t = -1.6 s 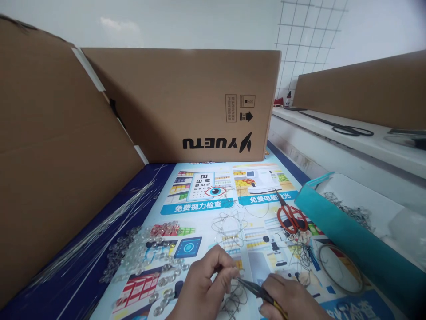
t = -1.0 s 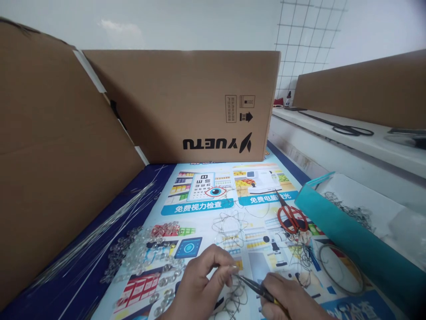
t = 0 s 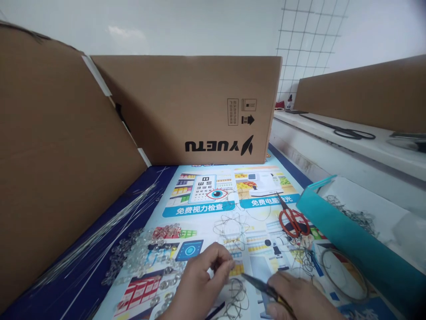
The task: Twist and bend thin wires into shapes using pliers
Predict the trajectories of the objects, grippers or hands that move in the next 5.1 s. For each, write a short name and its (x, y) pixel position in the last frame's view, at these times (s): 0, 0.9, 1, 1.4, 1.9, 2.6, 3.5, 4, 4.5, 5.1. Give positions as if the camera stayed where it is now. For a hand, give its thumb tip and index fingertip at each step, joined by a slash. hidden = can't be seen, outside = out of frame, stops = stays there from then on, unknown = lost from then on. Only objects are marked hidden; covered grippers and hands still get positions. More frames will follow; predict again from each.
yellow-handled needle-nose pliers: (266, 289) (259, 270) (259, 268) (259, 267) (259, 269) (260, 267) (254, 217) (255, 216) (259, 215) (263, 211)
short thin wire piece: (233, 261) (234, 270) (233, 265) (236, 260) (236, 261) (233, 261) (224, 220) hidden hidden (240, 230)
looped wire flower frame: (230, 230) (230, 230) (230, 230) (230, 230) (230, 230) (230, 230) (230, 230) (235, 225) (241, 224) (246, 224)
left hand: (231, 262)/(230, 271) (235, 273)/(231, 271) (236, 269)/(230, 266) (246, 268)/(242, 271) (245, 270)/(240, 272) (244, 278)/(241, 263) (218, 223)/(222, 228) (236, 237)/(236, 239) (237, 234)/(238, 237) (241, 233)/(239, 237)
right hand: (271, 307)/(272, 303) (266, 283)/(264, 275) (263, 281)/(263, 274) (263, 278)/(259, 272) (260, 279)/(264, 281) (264, 276)/(265, 273) (255, 222)/(259, 221) (257, 219)/(259, 217) (259, 217)/(262, 215) (262, 213)/(264, 214)

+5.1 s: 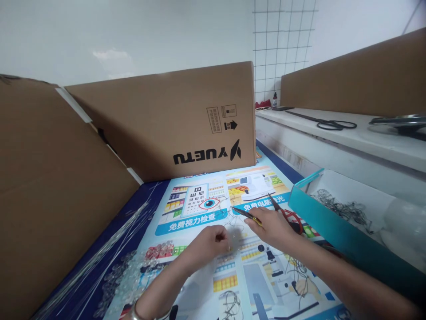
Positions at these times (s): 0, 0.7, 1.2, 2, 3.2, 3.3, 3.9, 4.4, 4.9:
yellow-handled needle-nose pliers: (250, 216) (249, 212) (250, 213) (244, 226) (244, 230) (244, 230) (240, 224) (237, 225) (238, 227)
looped wire flower frame: (233, 233) (233, 230) (234, 232) (227, 236) (228, 237) (228, 236) (218, 240) (222, 237) (223, 239)
left hand: (230, 243)/(228, 247) (226, 228)/(225, 235) (220, 226)/(226, 233) (223, 252)/(227, 233) (229, 265)/(234, 242) (229, 266)/(234, 242) (203, 235)/(205, 237) (218, 232)/(217, 225) (218, 231)/(216, 230)
right hand: (248, 219)/(253, 219) (250, 217)/(256, 222) (250, 217)/(256, 222) (244, 229)/(250, 234) (244, 234)/(250, 232) (244, 234)/(250, 233) (240, 229)/(246, 228) stops

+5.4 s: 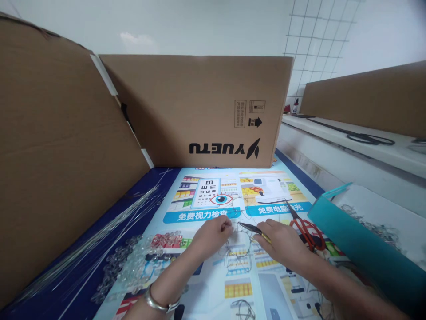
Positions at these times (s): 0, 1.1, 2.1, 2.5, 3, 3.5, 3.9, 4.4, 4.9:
yellow-handled needle-nose pliers: (256, 230) (252, 230) (252, 234) (252, 234) (252, 234) (252, 235) (252, 235) (254, 233) (251, 238)
right hand: (257, 235)/(262, 234) (257, 235)/(260, 233) (256, 238)/(260, 237) (256, 239)/(259, 235) (256, 239)/(259, 236) (256, 239)/(259, 237) (256, 240)/(259, 237) (257, 240)/(260, 235) (256, 244)/(260, 240)

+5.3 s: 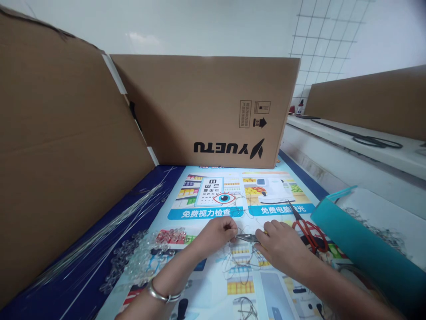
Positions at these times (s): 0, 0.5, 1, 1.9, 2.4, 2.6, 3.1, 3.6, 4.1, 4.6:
yellow-handled needle-nose pliers: (253, 238) (253, 239) (253, 239) (255, 239) (255, 238) (260, 231) (259, 234) stops
left hand: (236, 231)/(237, 235) (237, 231)/(237, 235) (236, 232)/(238, 236) (237, 231)/(237, 236) (237, 232)/(238, 236) (237, 232)/(238, 236) (237, 232)/(239, 237) (237, 235)/(239, 237) (237, 236)/(238, 234) (237, 246)/(239, 247)

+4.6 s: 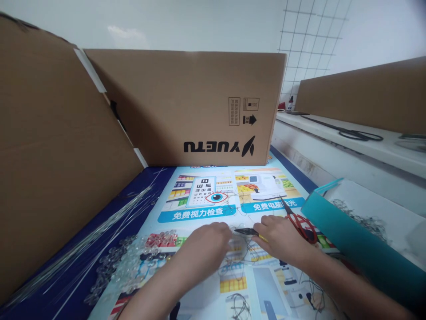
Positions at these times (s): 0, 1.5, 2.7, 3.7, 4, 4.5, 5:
looped wire flower frame: (235, 243) (242, 239) stops
left hand: (228, 244)/(231, 245) (240, 275)/(250, 247) (240, 275)/(250, 247) (243, 268)/(250, 246) (239, 274)/(250, 244) (239, 275)/(248, 244) (240, 277)/(248, 244)
right hand: (256, 237)/(260, 233) (256, 237)/(261, 234) (262, 236)/(268, 234) (262, 236)/(268, 234) stops

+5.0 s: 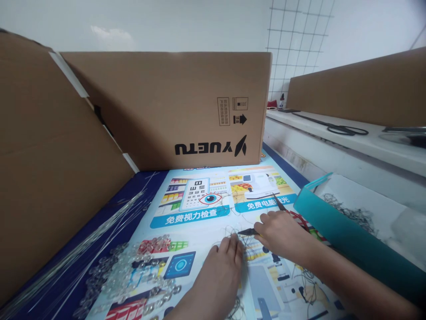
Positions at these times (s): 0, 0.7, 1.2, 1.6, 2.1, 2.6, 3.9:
left hand: (234, 277)/(242, 243) (226, 249)/(233, 251) (226, 236)/(232, 232) (226, 234)/(231, 235) (223, 232)/(228, 237) (231, 242)/(238, 245) (228, 241)/(235, 243)

